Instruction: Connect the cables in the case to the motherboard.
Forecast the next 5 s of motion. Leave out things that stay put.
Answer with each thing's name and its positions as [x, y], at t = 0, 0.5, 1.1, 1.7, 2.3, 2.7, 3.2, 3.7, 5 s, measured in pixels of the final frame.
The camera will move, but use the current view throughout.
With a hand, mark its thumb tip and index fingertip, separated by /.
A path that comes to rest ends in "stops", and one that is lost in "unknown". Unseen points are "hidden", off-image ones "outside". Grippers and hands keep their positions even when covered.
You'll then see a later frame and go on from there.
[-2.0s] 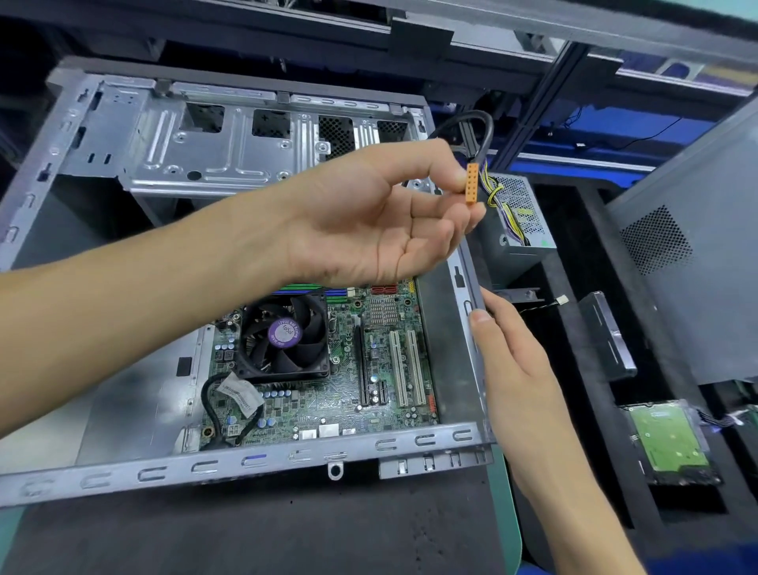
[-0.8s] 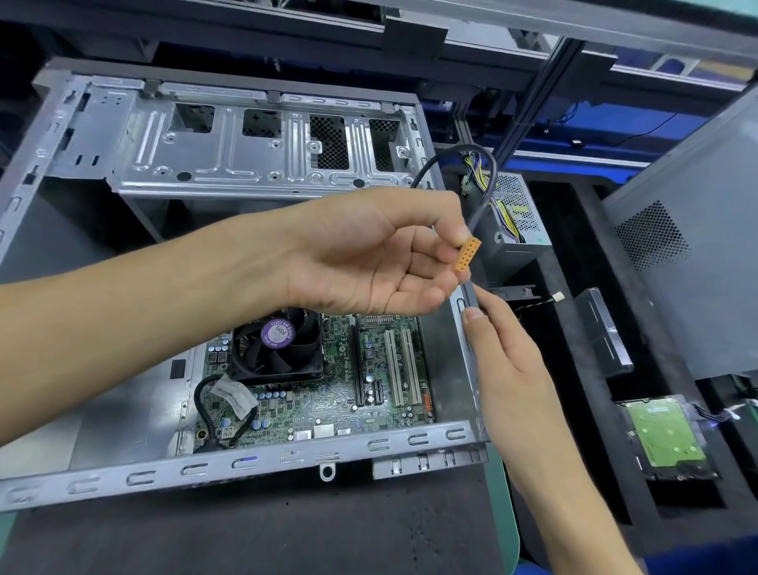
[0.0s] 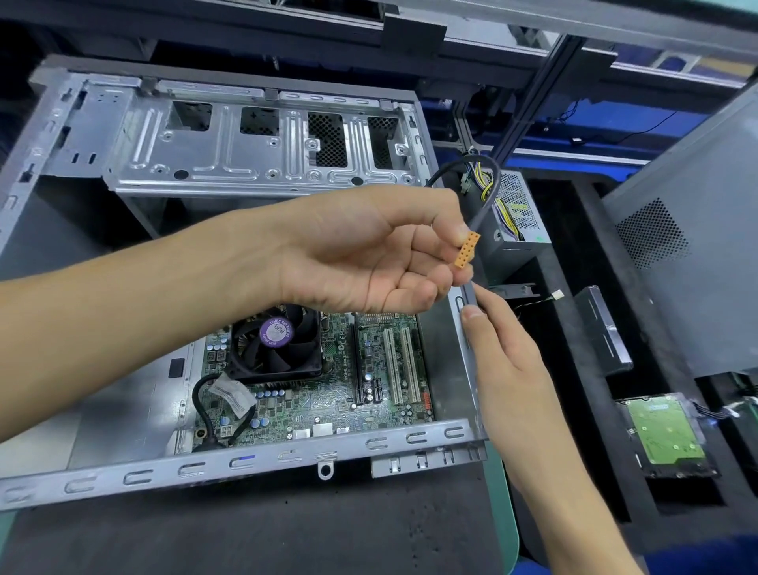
black cable with orange connector: [493, 171] [487, 153] [465, 144] [468, 194] [407, 268] [413, 270] [411, 279] [412, 284] [411, 290]
left hand: [462, 257]/[458, 260] [469, 248]/[488, 244] [466, 190]/[489, 196] [451, 324]/[442, 323] [447, 339]/[444, 330] [446, 360]/[436, 362] [439, 383]/[427, 385] [436, 376]/[428, 380] [436, 392]/[427, 387]

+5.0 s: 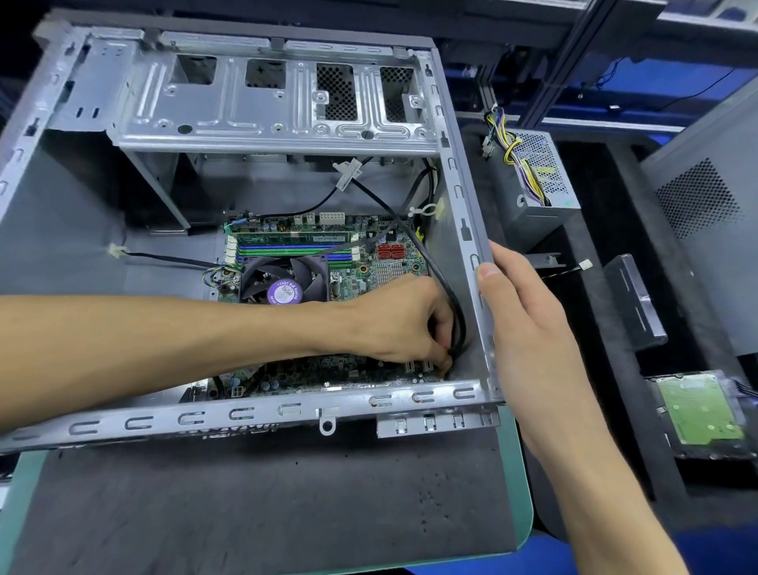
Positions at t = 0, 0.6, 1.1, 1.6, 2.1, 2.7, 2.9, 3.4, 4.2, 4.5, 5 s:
black cable with orange connector: [424, 254] [422, 250] [423, 253] [423, 253] [422, 252] [422, 253] [421, 257] [418, 262] [425, 252] [423, 255] [403, 261]
left hand: [449, 360]/[440, 354] [447, 357]/[438, 348] [451, 360]/[445, 351] [448, 361]/[447, 353] [450, 353]/[449, 341] [449, 357]/[447, 347] [452, 357]/[456, 347] [453, 356]/[453, 350] [447, 357]/[441, 352] [451, 355]/[452, 344] [451, 354]/[457, 353]

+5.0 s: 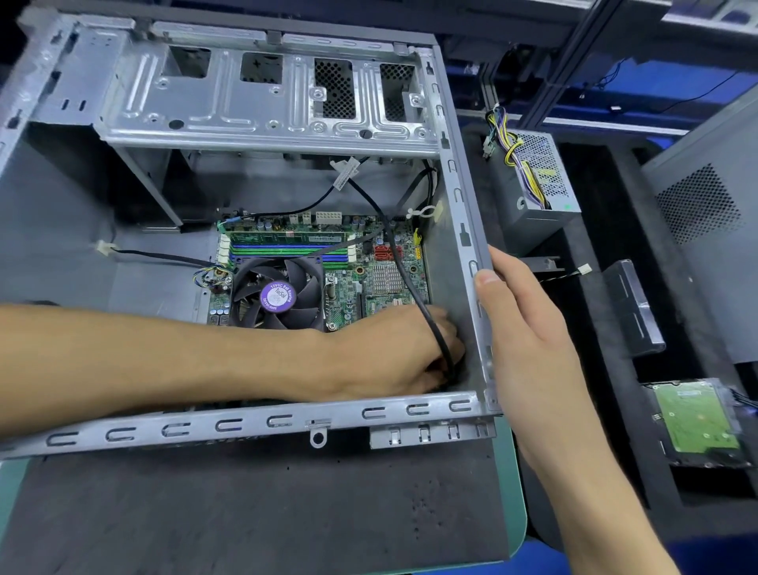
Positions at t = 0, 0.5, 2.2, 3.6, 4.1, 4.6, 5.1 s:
black cable with orange connector: [400, 266] [402, 262] [391, 234] stops
left hand: [447, 360]/[453, 359] [447, 365]/[443, 344] [388, 330]/[384, 332] unknown
right hand: [482, 275]/[459, 243] [485, 275]/[461, 241] [444, 212]/[435, 164] [304, 239]/[304, 228] [252, 295]/[256, 257] [273, 299]/[271, 267] [279, 304]/[269, 266]

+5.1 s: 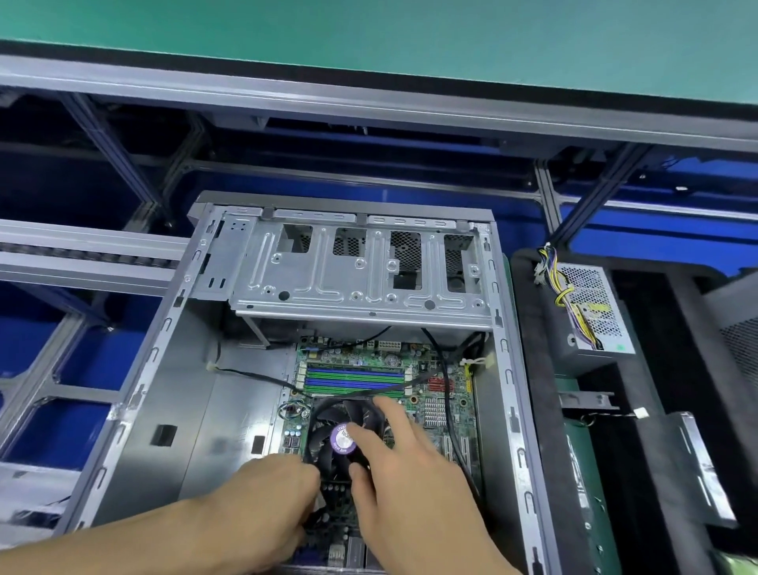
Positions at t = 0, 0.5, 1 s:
left hand: [288, 513]/[275, 503] [304, 509]/[289, 511] [338, 476]/[341, 375]
right hand: [348, 458]/[341, 413] [352, 458]/[345, 424] [351, 479]/[370, 388]

